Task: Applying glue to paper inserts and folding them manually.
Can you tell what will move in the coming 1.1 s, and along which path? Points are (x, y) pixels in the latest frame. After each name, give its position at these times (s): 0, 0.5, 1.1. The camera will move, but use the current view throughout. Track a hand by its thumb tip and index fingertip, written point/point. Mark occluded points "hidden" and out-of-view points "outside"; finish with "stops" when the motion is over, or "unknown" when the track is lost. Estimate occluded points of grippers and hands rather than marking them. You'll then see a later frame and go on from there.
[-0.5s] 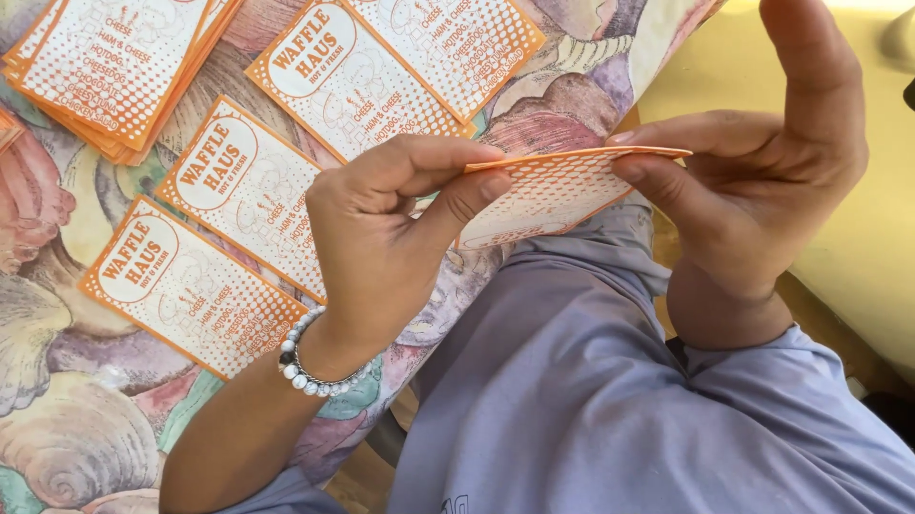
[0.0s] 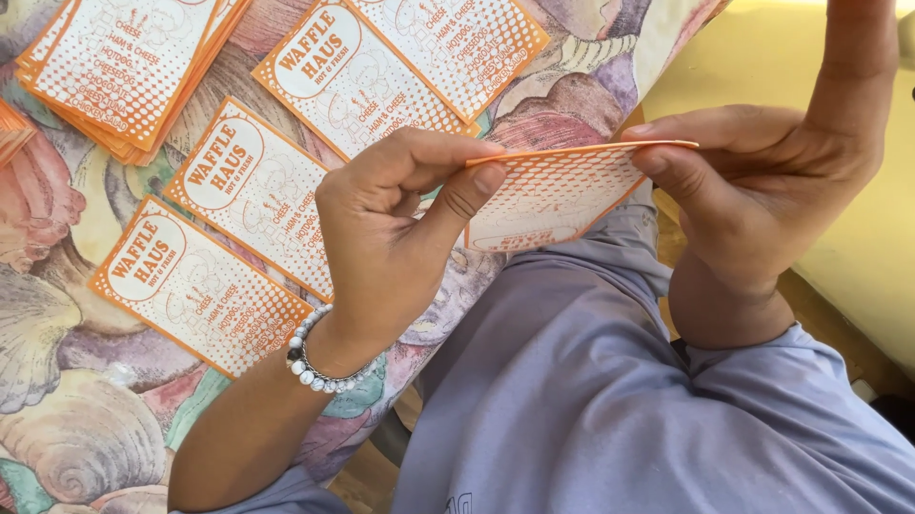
orange and white Waffle Haus paper sleeve: (555, 190) (538, 175) (502, 182)
left hand: (497, 169)/(493, 156) (476, 169)/(474, 159) (473, 159)/(469, 156)
right hand: (641, 130)/outside (599, 170)/(644, 50) (539, 132)/(556, 116)

